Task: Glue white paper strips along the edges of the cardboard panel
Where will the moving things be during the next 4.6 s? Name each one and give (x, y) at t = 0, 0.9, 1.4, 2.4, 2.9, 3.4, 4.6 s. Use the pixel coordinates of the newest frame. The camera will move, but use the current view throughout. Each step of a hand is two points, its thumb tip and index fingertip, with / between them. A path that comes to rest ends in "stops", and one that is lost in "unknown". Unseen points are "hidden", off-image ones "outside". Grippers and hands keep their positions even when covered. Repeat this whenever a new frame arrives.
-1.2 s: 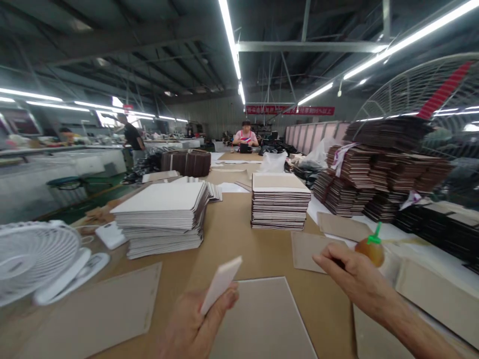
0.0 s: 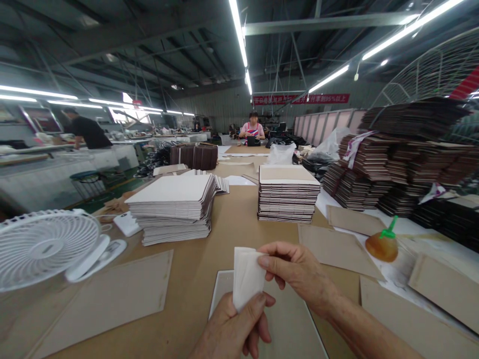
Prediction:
bundle of white paper strips: (248, 279) (226, 281) (206, 289) (174, 307) (174, 299) (175, 292) (206, 275)
single white paper strip: hidden (261, 272) (254, 291) (228, 248) (207, 263) (233, 275) (254, 280)
left hand: (263, 291)/(269, 302) (250, 287)/(251, 313) (222, 277)/(234, 302) (213, 299)/(200, 275) unknown
right hand: (261, 258)/(260, 263) (277, 242)/(276, 253) (281, 249)/(284, 259) (257, 232)/(265, 241) (245, 236)/(254, 243) (271, 257)/(276, 264) (289, 273)/(293, 283)

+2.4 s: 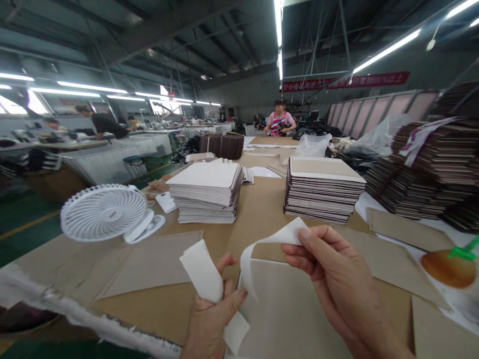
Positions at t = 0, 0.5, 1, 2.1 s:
bundle of white paper strips: (210, 284) (210, 277) (211, 270) (235, 260)
single white paper strip: (266, 239) (245, 251) (266, 267) (282, 275)
right hand: (301, 228)/(306, 238) (288, 230)/(294, 239) (309, 256)/(313, 264) (321, 275)/(324, 286)

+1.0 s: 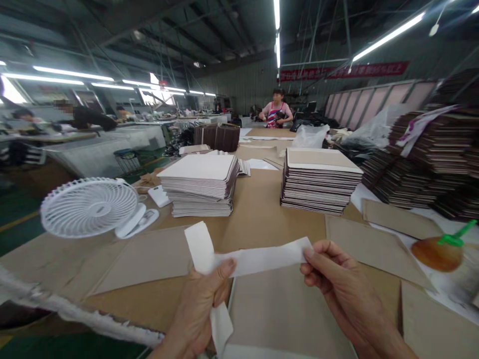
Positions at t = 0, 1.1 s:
bundle of white paper strips: (205, 264) (231, 253)
single white paper strip: (262, 259) (278, 266)
left hand: (233, 260)/(224, 270) (249, 254)/(244, 261)
right hand: (306, 248)/(309, 255) (317, 265)/(319, 275)

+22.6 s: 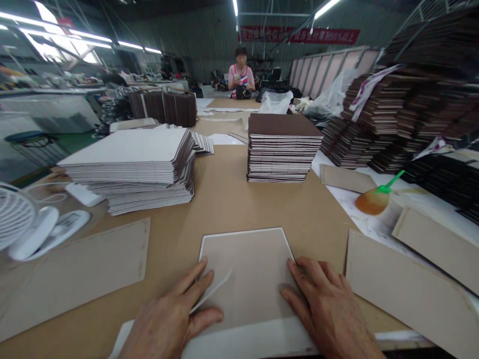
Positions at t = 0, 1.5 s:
white-edged cardboard panel: (247, 284) (250, 260)
right hand: (287, 287)/(288, 263) (381, 186)/(383, 187)

